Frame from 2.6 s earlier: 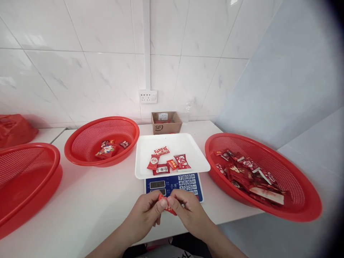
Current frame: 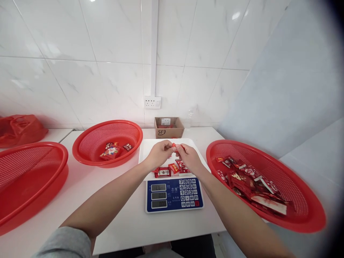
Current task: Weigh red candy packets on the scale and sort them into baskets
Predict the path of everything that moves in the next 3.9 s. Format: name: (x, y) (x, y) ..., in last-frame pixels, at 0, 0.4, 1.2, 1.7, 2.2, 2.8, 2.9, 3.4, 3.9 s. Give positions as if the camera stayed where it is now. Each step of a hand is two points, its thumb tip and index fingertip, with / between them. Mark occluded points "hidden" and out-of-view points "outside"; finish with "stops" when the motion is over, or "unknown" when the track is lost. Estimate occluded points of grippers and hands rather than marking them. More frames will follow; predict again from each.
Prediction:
small red packet with yellow print: (174, 146) (175, 146) (175, 145) (175, 147) (175, 148) (181, 151) (179, 150) (177, 149) (177, 152)
right hand: (176, 144)/(175, 153) (175, 147)/(174, 149) (174, 147)/(173, 148) (175, 149)/(174, 152) (174, 149)/(176, 154) (176, 149)/(178, 157) (175, 149)/(178, 158) (177, 150)/(176, 156) (179, 148)/(183, 158)

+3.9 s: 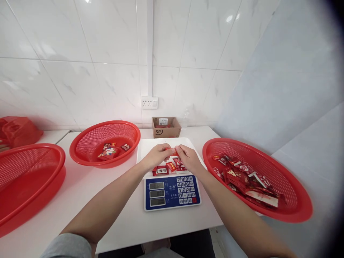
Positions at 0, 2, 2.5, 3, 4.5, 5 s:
small red packet with yellow print: (174, 150) (196, 158) (193, 160) (203, 162) (199, 169) (202, 170)
red plastic basket: (105, 143) (105, 143) (98, 155) hidden (45, 148) (45, 148)
left hand: (177, 149)/(172, 155) (103, 150)/(94, 141) (74, 153)/(70, 143) unknown
right hand: (175, 146)/(180, 156) (193, 154)/(191, 172) (190, 156)/(189, 175) (200, 159)/(198, 176) (197, 164)/(192, 179) (199, 166)/(195, 182)

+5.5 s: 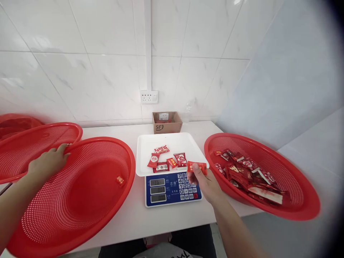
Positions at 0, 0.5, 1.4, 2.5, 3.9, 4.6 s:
small red packet with yellow print: (197, 168) (168, 188) (144, 198) (89, 176) stops
red plastic basket: (74, 192) (90, 158) stops
red packet with white lettering: (162, 149) (162, 149) (162, 149) (162, 149) (162, 149) (141, 139)
red packet with round white logo: (154, 160) (154, 160) (154, 160) (154, 160) (125, 146) (112, 154)
dark red packet with white label: (161, 168) (161, 168) (161, 168) (164, 162) hidden (101, 167)
left hand: (72, 149)/(67, 143) (164, 209)/(165, 202) (142, 199)/(140, 219) (143, 171)/(143, 160) (127, 147)/(128, 141) (144, 147)/(150, 143)
right hand: (194, 163)/(189, 178) (165, 185)/(163, 202) (166, 184)/(166, 196) (163, 165)/(162, 159) (175, 163)/(174, 157) (177, 158)/(174, 156)

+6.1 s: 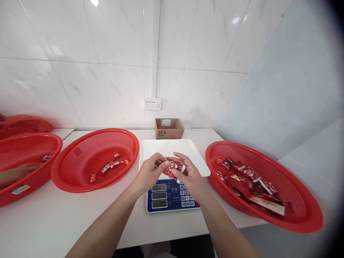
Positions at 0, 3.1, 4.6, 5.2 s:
dark red packet with white pattern: (173, 168) (119, 164) stops
large flat red and white packet: hidden (245, 154) (154, 159) (154, 159)
left hand: (170, 161)/(167, 165) (128, 177)/(129, 171) (146, 185)/(149, 178) (135, 192)/(139, 185)
right hand: (172, 168)/(172, 155) (245, 142)/(245, 137) (174, 149)/(168, 146) (196, 167)/(188, 162)

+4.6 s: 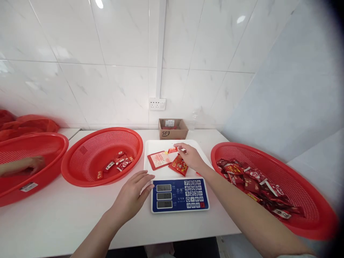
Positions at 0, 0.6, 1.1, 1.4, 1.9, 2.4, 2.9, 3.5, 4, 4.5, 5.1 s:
red snack packet with gold picture: (180, 165) (180, 165) (180, 165) (180, 165) (180, 165) (180, 165) (180, 165) (178, 160) (188, 156) stops
small red packet with yellow print: hidden (201, 169) (165, 181) (175, 194) (177, 198) (169, 196) (170, 185) (168, 172) (168, 172) (173, 168) (179, 164)
left hand: (152, 185)/(155, 178) (141, 192)/(145, 185) (167, 185)/(169, 190) (174, 194)/(167, 208) (181, 205)/(170, 209) (176, 198)/(164, 207) (168, 186)/(166, 192) (159, 194)/(161, 192) (158, 197)/(161, 196) (161, 198)/(164, 199) (161, 202)/(164, 203)
right hand: (179, 150)/(173, 146) (201, 168)/(194, 163) (168, 180)/(166, 176) (166, 197)/(176, 206) (167, 194)/(178, 209) (174, 187)/(175, 207) (174, 177)/(176, 187) (171, 164)/(171, 161) (171, 168)/(169, 160) (158, 173)/(154, 166) (178, 165)/(177, 158)

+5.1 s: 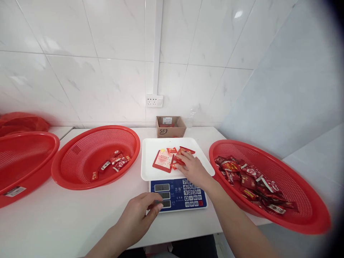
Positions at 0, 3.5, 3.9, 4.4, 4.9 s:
red packet with white spots: hidden hidden (213, 141) (172, 156) (172, 156)
left hand: (159, 203)/(163, 204) (162, 210)/(165, 208) (159, 209)/(163, 208) (152, 209)/(156, 206) (162, 207)/(166, 206)
right hand: (176, 164)/(175, 157) (214, 167)/(214, 164) (220, 140)/(218, 146) (199, 146)/(198, 148) (182, 165)/(179, 152)

